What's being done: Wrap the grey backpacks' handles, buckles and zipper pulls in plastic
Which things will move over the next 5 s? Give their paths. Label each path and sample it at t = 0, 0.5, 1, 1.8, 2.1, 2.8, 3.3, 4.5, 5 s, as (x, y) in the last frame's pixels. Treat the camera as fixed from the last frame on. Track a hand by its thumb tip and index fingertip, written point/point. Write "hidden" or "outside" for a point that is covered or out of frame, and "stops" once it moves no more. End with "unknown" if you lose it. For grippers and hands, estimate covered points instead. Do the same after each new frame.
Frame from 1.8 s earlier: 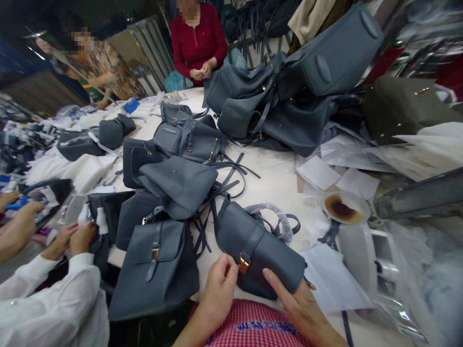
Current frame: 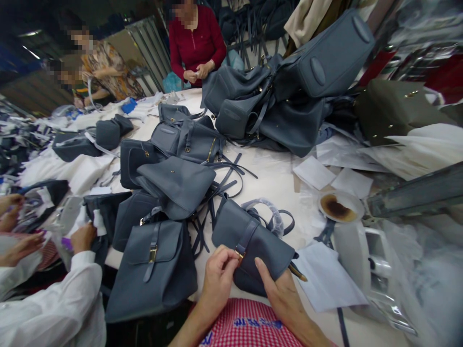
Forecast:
grey backpack with gold buckle: (252, 249) (251, 248) (250, 247) (256, 245) (255, 247) (257, 245) (260, 249) (254, 237) (254, 239)
left hand: (238, 258)/(240, 266) (239, 260)/(241, 268) (239, 261)/(243, 267) (221, 273)/(228, 274) (238, 266)/(243, 273) (211, 253)/(216, 263) (225, 251)/(240, 229) (229, 226)/(232, 227) (234, 228)/(236, 232)
right hand: (259, 261)/(259, 256) (257, 266)/(254, 262) (256, 261)/(255, 260) (269, 250)/(270, 245) (268, 254)/(270, 247) (270, 253)/(272, 246) (290, 232)/(286, 230) (250, 221)/(245, 218) (245, 223)/(240, 221)

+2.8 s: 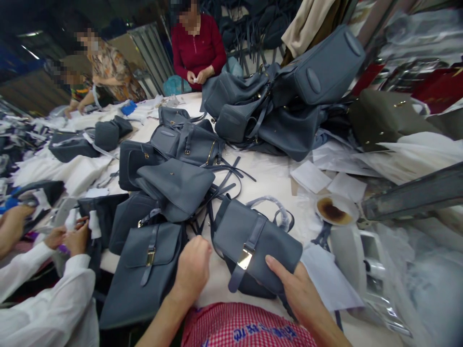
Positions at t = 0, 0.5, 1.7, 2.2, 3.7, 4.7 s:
grey backpack with gold buckle: (255, 248) (258, 251) (252, 240) (252, 242) (253, 242) (253, 237)
left hand: (210, 256)/(214, 265) (223, 253)/(239, 232) (227, 228)/(231, 230) (232, 231)/(234, 235) (229, 236)/(229, 238) (278, 260)/(292, 258)
right hand: (268, 255)/(270, 249) (287, 234)/(284, 232) (248, 223)/(243, 221) (244, 225)/(239, 223) (239, 235)/(233, 230) (309, 256)/(299, 255)

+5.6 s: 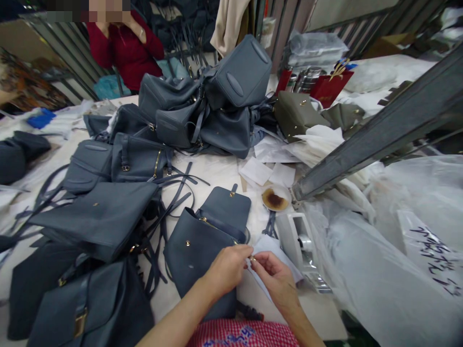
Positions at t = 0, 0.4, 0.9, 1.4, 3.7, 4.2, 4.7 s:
grey backpack with gold buckle: (206, 251) (206, 250) (209, 250) (207, 254) (166, 218) (201, 240) (205, 241)
left hand: (244, 261)/(255, 266) (248, 260)/(252, 270) (248, 276)/(250, 284) (245, 275)/(246, 283) (71, 237)/(96, 240) (176, 259)/(173, 278) (120, 331)/(129, 302)
right hand: (251, 260)/(251, 262) (252, 264)/(254, 268) (249, 276)/(254, 283) (255, 265)/(255, 276) unknown

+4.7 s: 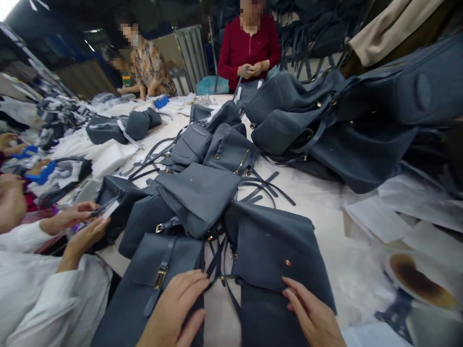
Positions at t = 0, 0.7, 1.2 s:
left hand: (203, 312)/(214, 287) (200, 255)/(199, 259) (201, 263)/(199, 261)

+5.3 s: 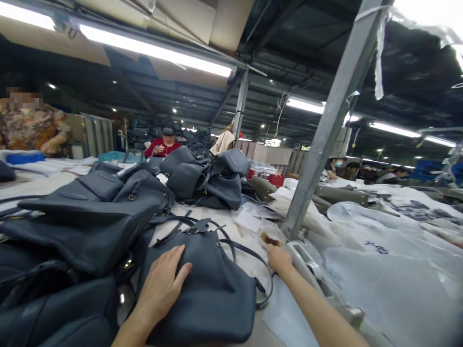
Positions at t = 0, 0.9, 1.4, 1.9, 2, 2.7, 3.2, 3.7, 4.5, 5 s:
grey backpack with gold buckle: (203, 287) (200, 295) (203, 288) (192, 272) (197, 269) (191, 265) (201, 275) (204, 253) (188, 275) (191, 267)
small grey strap with buckle: hidden (280, 262) (259, 222) (217, 239) (215, 239) hidden hidden hidden (203, 258) (191, 250)
left hand: (187, 264)/(186, 248) (186, 266)/(190, 257) (186, 270)/(191, 258) (210, 299)/(206, 289) (215, 301)/(210, 295) (187, 279)/(199, 260) (210, 294)/(216, 288) (200, 282)/(218, 274) (187, 225)/(189, 216) (178, 221)/(177, 216)
right hand: (263, 257)/(266, 251) (264, 240)/(266, 239) (255, 207)/(251, 203) (200, 224)/(201, 223) (193, 229)/(196, 228) (188, 234)/(188, 233) (209, 230)/(208, 223) (197, 212)/(193, 202) (191, 219)/(190, 225) unknown

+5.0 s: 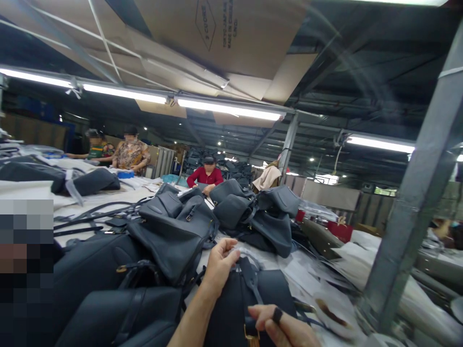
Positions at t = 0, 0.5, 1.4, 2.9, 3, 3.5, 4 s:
grey backpack with gold buckle: (253, 304) (259, 308) (269, 317) (264, 338) (265, 344) outside (263, 336)
small grey strap with buckle: (253, 284) (244, 284) (257, 294) (254, 301) (255, 304) (259, 334) (254, 304)
left hand: (242, 250)/(238, 245) (242, 251)/(240, 249) (245, 280)/(256, 286) (254, 298)/(246, 286) (255, 299)/(248, 285) (261, 329)/(254, 328) (257, 301)/(248, 298)

